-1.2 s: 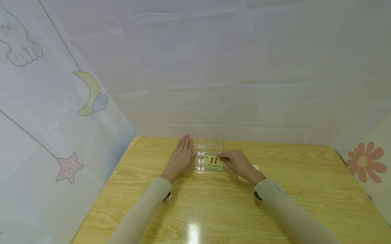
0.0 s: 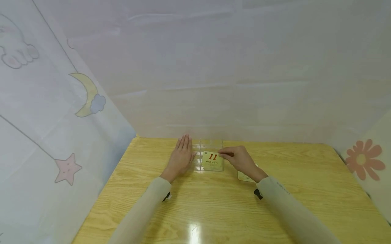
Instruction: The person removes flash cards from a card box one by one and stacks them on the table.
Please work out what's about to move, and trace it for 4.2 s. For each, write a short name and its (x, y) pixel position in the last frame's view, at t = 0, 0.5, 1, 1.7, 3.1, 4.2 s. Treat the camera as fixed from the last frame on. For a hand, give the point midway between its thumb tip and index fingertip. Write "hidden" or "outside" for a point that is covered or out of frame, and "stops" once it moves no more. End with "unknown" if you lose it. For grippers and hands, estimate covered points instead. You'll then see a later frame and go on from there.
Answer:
yellow flash card, red 11 eleven: (212, 161) (212, 161) (216, 161) (230, 165) (248, 170) (249, 172)
right hand: (223, 155) (224, 155) (230, 154) (244, 156) (260, 161) (259, 164)

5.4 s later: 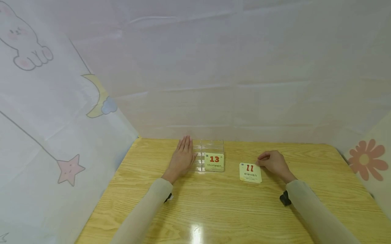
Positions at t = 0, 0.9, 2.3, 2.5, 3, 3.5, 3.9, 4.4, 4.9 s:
right hand: (262, 162) (247, 155) (224, 162) (223, 163) stops

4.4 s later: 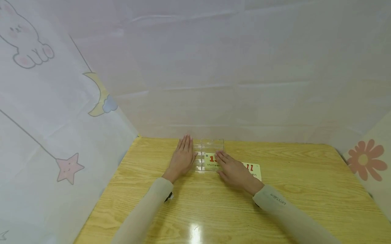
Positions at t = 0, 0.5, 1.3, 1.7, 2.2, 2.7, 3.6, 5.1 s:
yellow flash card, red 13 thirteen: (213, 161) (213, 162) (214, 164) (214, 164) (214, 164) (215, 163) (215, 158) (231, 160)
right hand: (221, 165) (221, 163) (223, 160) (223, 160) (224, 161) (224, 160) (227, 154) (244, 152)

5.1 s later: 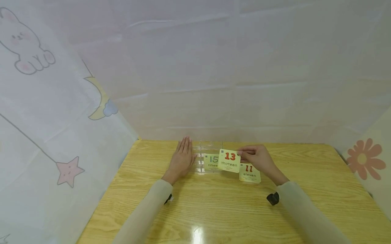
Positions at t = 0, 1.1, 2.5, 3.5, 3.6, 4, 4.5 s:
yellow flash card, red 13 thirteen: (229, 161) (245, 166) (249, 171) stops
right hand: (243, 153) (258, 157) (262, 165) (261, 166) (261, 166) (261, 165) (263, 159)

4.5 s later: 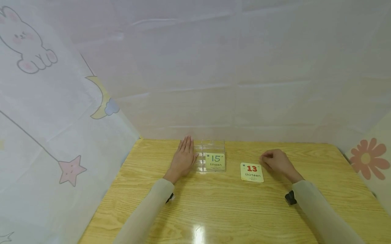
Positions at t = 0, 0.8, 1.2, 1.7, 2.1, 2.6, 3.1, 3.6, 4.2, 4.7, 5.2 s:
right hand: (265, 159) (256, 154) (250, 152) (243, 149) (236, 151) (227, 157) (223, 160) (221, 163) stops

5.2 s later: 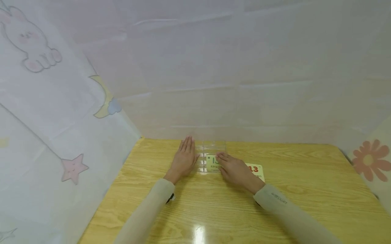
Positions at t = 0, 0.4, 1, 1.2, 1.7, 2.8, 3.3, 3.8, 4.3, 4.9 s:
yellow flash card, green 15 fifteen: (214, 163) (215, 163) (215, 165) (216, 165) (216, 164) (217, 161) (218, 161) (218, 160) (219, 158) (226, 156)
right hand: (222, 164) (222, 163) (223, 162) (224, 162) (225, 162) (226, 157) (226, 157) (225, 155) (228, 153) (238, 148)

